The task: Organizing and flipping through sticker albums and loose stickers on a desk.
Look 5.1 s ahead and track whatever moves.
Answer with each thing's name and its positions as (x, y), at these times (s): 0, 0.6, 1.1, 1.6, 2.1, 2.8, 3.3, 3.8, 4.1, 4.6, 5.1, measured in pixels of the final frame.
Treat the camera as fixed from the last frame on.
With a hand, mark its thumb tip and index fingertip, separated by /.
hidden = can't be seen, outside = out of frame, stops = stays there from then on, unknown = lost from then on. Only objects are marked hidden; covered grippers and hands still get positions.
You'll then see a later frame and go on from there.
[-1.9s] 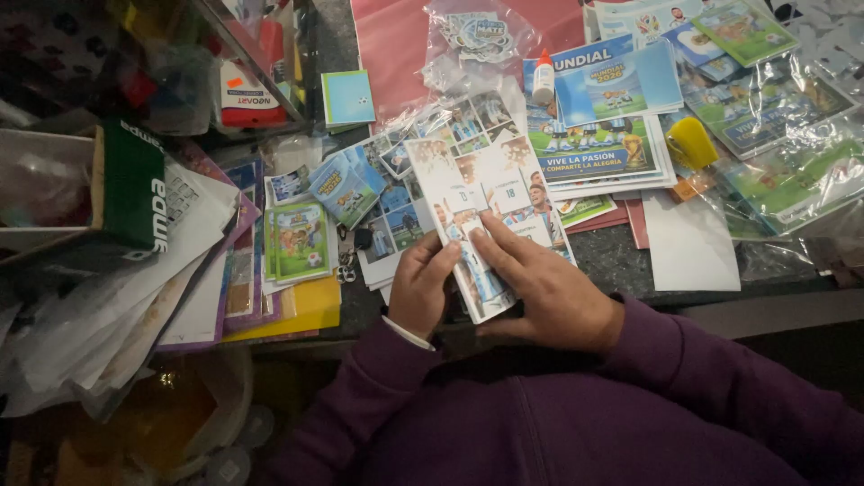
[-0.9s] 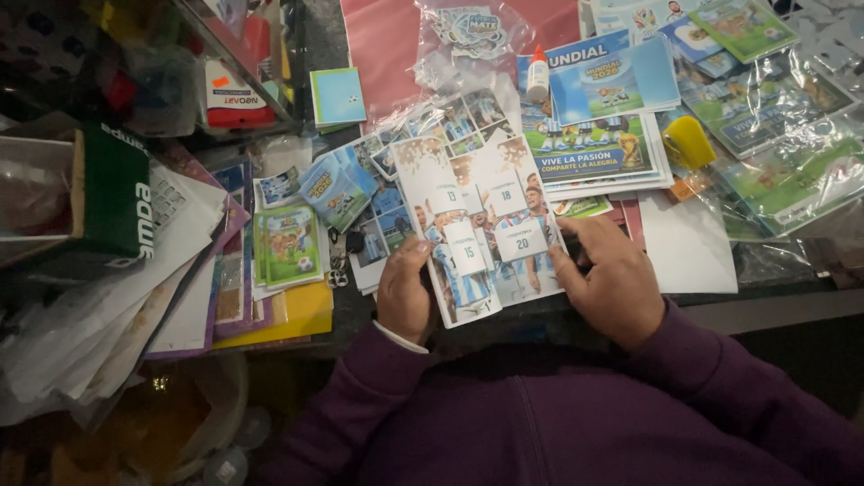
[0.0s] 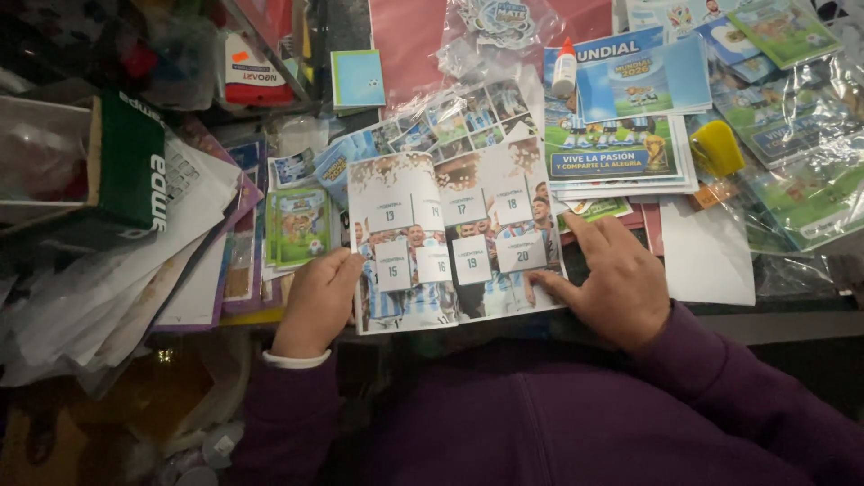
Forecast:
Mundial 2026 sticker album: (456, 238) (457, 238) (458, 237) (492, 237) (496, 229) (570, 128) (861, 202) outside outside outside outside
left hand: (360, 257)/(362, 273) (359, 256)/(351, 273) (360, 254)/(358, 271) (434, 297)/(432, 264) (476, 323)/(482, 295) (454, 188)/(476, 147) (661, 351)/(707, 325) (588, 314)/(606, 300) (620, 331)/(592, 317) (677, 285)/(635, 274) (652, 237)/(609, 247)
right hand: (538, 277)/(567, 212) (536, 279)/(567, 216) (537, 278)/(568, 215) (553, 265)/(575, 211) (559, 266)/(577, 218) (773, 268)/(725, 241) outside unknown

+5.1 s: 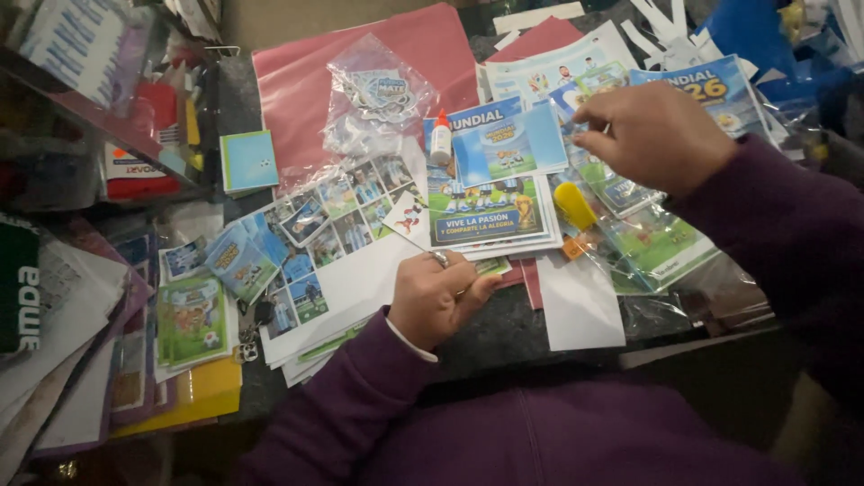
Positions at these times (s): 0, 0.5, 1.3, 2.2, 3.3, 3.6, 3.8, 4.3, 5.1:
small light-blue printed sheets: (509, 144) (509, 141) (513, 139) (532, 123) (439, 295) (411, 301) (363, 295) (348, 290) (362, 295)
left hand: (497, 279)/(466, 291) (475, 256)/(460, 220) (474, 258)/(464, 241) (470, 240)/(431, 192) (405, 309)/(412, 295) (374, 311)/(373, 293) (330, 307)/(306, 269) (324, 306)/(281, 256) (507, 288)/(484, 236)
right hand: (578, 138)/(583, 119) (552, 116)/(564, 88) (556, 122)/(562, 98) (594, 107)/(591, 103) (494, 279)/(475, 273) (487, 299)/(478, 276) (501, 289)/(497, 271) (571, 240)/(576, 224) (583, 252)/(583, 236)

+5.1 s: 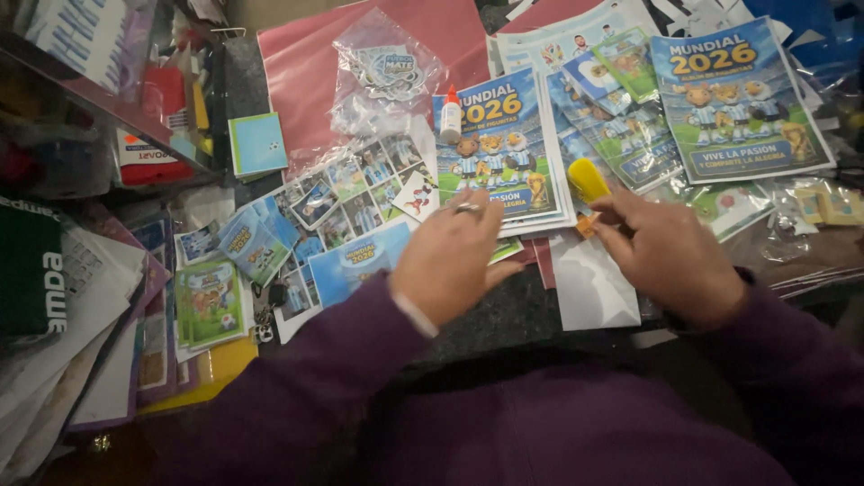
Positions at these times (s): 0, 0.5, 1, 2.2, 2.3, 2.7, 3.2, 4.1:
white glue bottle with red cap: (450, 117) (450, 117) (458, 130) (402, 168) (391, 175) stops
Mundial 2026 cover sheet: (495, 146) (499, 140) (505, 149) (421, 199) (420, 213) (426, 234) (441, 241) (419, 310)
left hand: (518, 265)/(494, 213) (527, 230)/(508, 218) (524, 233)/(512, 220) (361, 214)/(361, 196) (352, 231)/(352, 211) (357, 243)/(361, 229) (376, 221)/(378, 207) (377, 258)/(318, 204)
right hand: (597, 228)/(597, 211) (595, 235)/(590, 221) (562, 224)/(548, 213) (553, 193)/(541, 182) (542, 203)/(531, 199) (537, 220)/(515, 214) (554, 232)/(545, 243) (549, 240)/(528, 240)

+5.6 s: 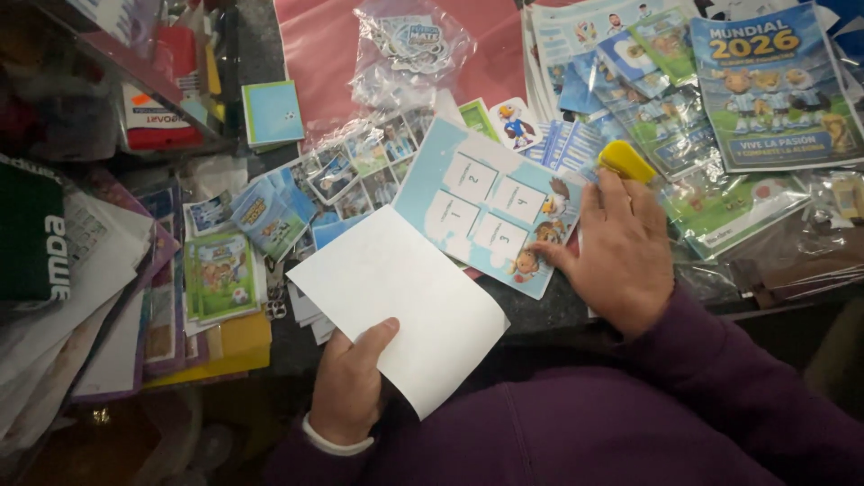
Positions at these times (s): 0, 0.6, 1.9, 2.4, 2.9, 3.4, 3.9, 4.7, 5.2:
Mundial 2026 cover sheet: (400, 308) (347, 298) hidden hidden hidden hidden hidden hidden hidden
blue album page numbered 1-4: (486, 208) (421, 294) (415, 320) (416, 319) (391, 324) (383, 316) (380, 304) (396, 320) (402, 321)
blue album page numbered 5-8: hidden (480, 206) (480, 206) (480, 206) (480, 206) (480, 195) (491, 202) (551, 132) (540, 165)
left hand: (386, 323)/(395, 301) (377, 316)/(397, 294) (405, 329)/(418, 313) (404, 327)/(418, 309) (383, 344)/(391, 320) (370, 335)/(380, 308) (368, 335)/(378, 310) (382, 333)/(394, 306) (382, 335)/(398, 308)
right hand: (536, 248)/(591, 184) (514, 347)/(482, 300) (536, 243)/(577, 184) (541, 245)/(572, 186) (595, 419)/(599, 399) (522, 280)/(520, 261) (559, 221)/(555, 226) (644, 122)/(632, 126) (637, 130)/(635, 137)

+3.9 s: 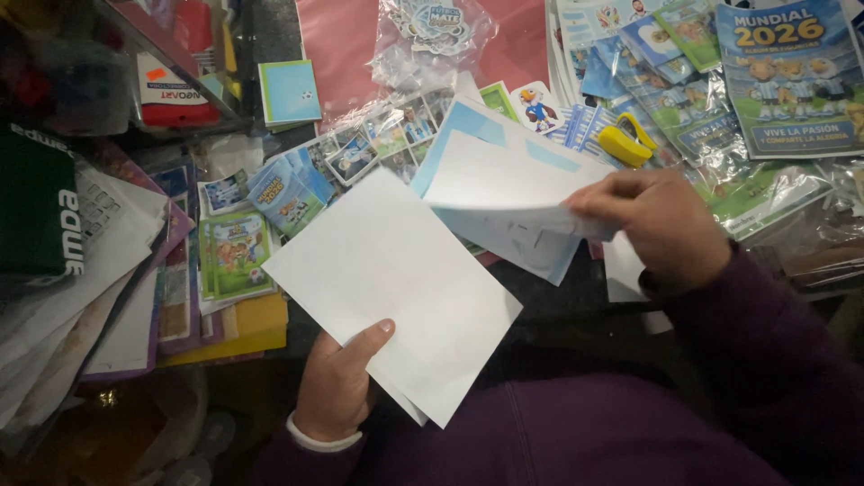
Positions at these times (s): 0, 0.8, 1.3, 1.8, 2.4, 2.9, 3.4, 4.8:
blue album page numbered 1-4: (393, 294) (409, 310) (416, 312) hidden hidden hidden hidden hidden
blue album page numbered 5-8: (513, 192) (577, 121) (565, 155) (421, 279) (405, 303) (402, 302) (399, 304) (412, 313)
blue album page numbered 9-12: (529, 246) (529, 246) (529, 246) (529, 246) (529, 246) (511, 196) (510, 189) (514, 148)
left hand: (382, 325)/(391, 300) (396, 323)/(407, 296) (396, 325)/(410, 299) (386, 313)/(409, 291) (378, 334)/(390, 307) (379, 330)/(391, 308) (380, 330)/(390, 308) (386, 332)/(398, 306)
right hand: (578, 213)/(573, 218) (671, 113)/(656, 118) (665, 122)/(662, 129) (456, 367)/(435, 339) (662, 422)/(663, 417) (554, 289)/(562, 243) (563, 279)/(560, 260) (600, 218)/(608, 186)

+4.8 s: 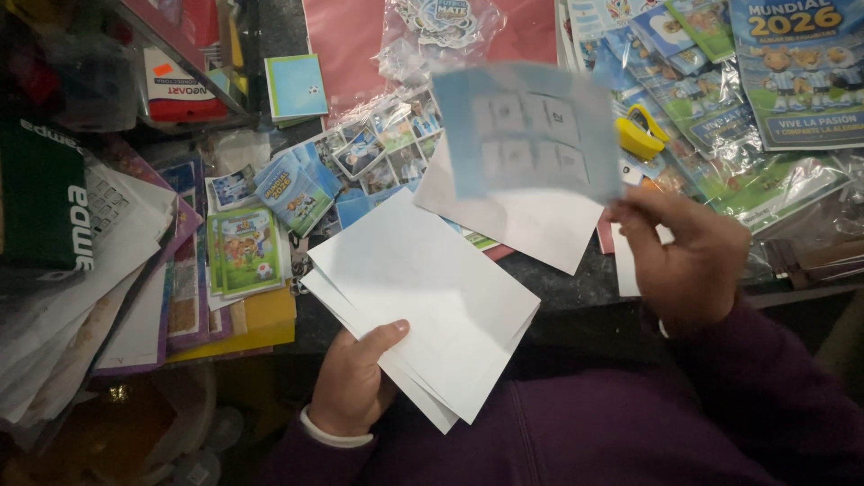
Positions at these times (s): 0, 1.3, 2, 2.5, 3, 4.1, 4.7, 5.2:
blue album page numbered 9-12: (529, 135) (422, 299) (422, 299) (421, 300) (424, 299) (426, 301) (411, 300) hidden
team photo album page numbered 13-16: (520, 219) (516, 179) (524, 232) (525, 209) (531, 194) (523, 190) (465, 249) (425, 298)
right hand: (617, 207)/(627, 174) (569, 222)/(623, 164) (600, 247)/(618, 242) (604, 243)/(591, 241) (601, 250)/(586, 228) (593, 241)/(587, 218) (575, 297)/(567, 284) (562, 355)/(535, 339)

